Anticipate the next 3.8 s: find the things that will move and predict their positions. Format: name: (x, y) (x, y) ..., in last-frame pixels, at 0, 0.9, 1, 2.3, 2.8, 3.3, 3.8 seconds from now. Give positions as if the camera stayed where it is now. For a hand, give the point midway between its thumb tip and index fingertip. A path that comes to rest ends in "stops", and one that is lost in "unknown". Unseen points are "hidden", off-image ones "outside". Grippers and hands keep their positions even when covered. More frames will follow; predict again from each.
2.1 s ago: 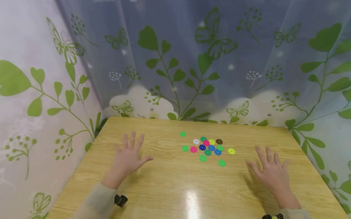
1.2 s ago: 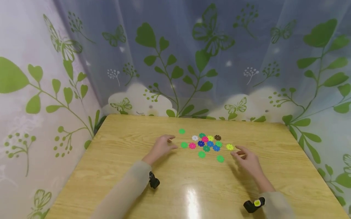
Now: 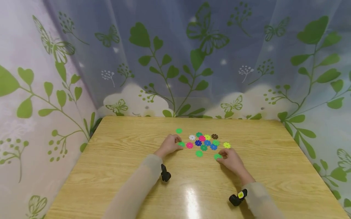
light green snowflake disc: (182, 144) (183, 146) (184, 146) (194, 143) stops
light green snowflake disc: (218, 156) (219, 155) (218, 153) (199, 145) stops
left hand: (182, 143) (184, 143) (184, 143) (192, 140) (194, 142) stops
right hand: (216, 154) (219, 150) (219, 149) (202, 144) (202, 143) (201, 147) (200, 147)

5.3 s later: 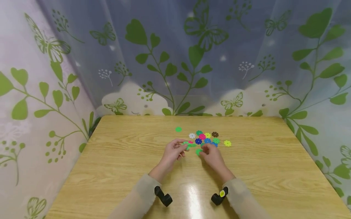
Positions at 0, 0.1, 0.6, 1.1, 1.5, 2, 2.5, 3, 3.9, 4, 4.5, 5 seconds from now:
left hand: (187, 141) (186, 141) (186, 142) (186, 142) (185, 143) (187, 143) (187, 143) (188, 145) (188, 143) (188, 143) (191, 144) (194, 146)

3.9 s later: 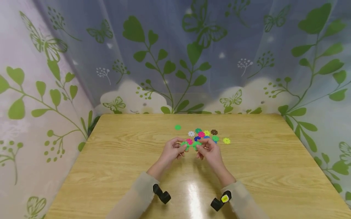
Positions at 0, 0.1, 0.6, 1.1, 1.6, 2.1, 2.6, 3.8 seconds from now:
light green snowflake disc: (185, 145) (185, 145) (183, 145) (183, 148) (181, 148) (179, 148) (177, 148) (176, 149)
light green snowflake disc: (196, 145) (196, 145) (196, 146) (195, 149) (193, 149) (192, 149) (190, 148) (189, 149)
right hand: (197, 142) (196, 142) (196, 143) (195, 145) (196, 146) (205, 143) (216, 139) (223, 139)

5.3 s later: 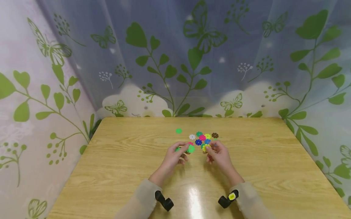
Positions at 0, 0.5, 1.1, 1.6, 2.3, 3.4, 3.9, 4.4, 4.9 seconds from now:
light green snowflake disc: hidden hidden (186, 151) (186, 151) (183, 151) (181, 151) stops
yellow snowflake disc: (206, 147) (200, 147) (197, 148) (197, 149) (195, 150) (193, 150) (193, 150) stops
right hand: (205, 145) (200, 146) (196, 149) (196, 149) (199, 149) (215, 137) (215, 136) (215, 137) (215, 139)

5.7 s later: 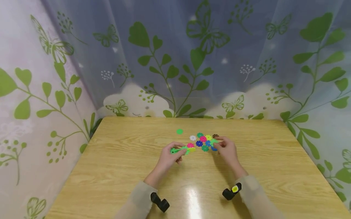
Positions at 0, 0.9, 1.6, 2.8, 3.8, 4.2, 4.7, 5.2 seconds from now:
light green snowflake disc: (173, 151) (173, 150) (174, 151) (176, 153) (176, 175) stops
light green snowflake disc: (179, 150) (179, 149) (179, 150) (182, 152) (181, 170) stops
light green snowflake disc: (185, 150) (185, 149) (186, 150) (188, 151) (186, 166) stops
yellow snowflake disc: (191, 149) (192, 149) (192, 150) (194, 150) (191, 161) (190, 163) hidden hidden
light green snowflake disc: (214, 142) (200, 147) (199, 149) (199, 149) (195, 157) (194, 157) (192, 157) (191, 156)
left hand: (186, 146) (186, 145) (186, 146) (187, 147) (191, 152) stops
right hand: (212, 140) (200, 144) (199, 146) (199, 145) (195, 151) (194, 151) (201, 148) (213, 144)

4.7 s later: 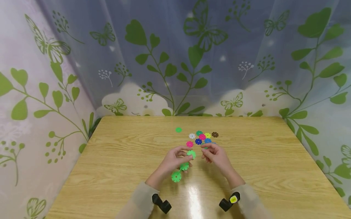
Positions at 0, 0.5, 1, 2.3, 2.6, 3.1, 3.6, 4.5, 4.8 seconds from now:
light green snowflake disc: (177, 176) (176, 175) (175, 175) (176, 174) (177, 174) (178, 173) (178, 174) (180, 176) (184, 176)
blue snowflake disc: (213, 145) (213, 145) (213, 145) (208, 148) (201, 151) (197, 152) stops
right hand: (200, 146) (212, 142) (214, 140) (207, 145) (202, 148) (197, 150) (195, 151) stops

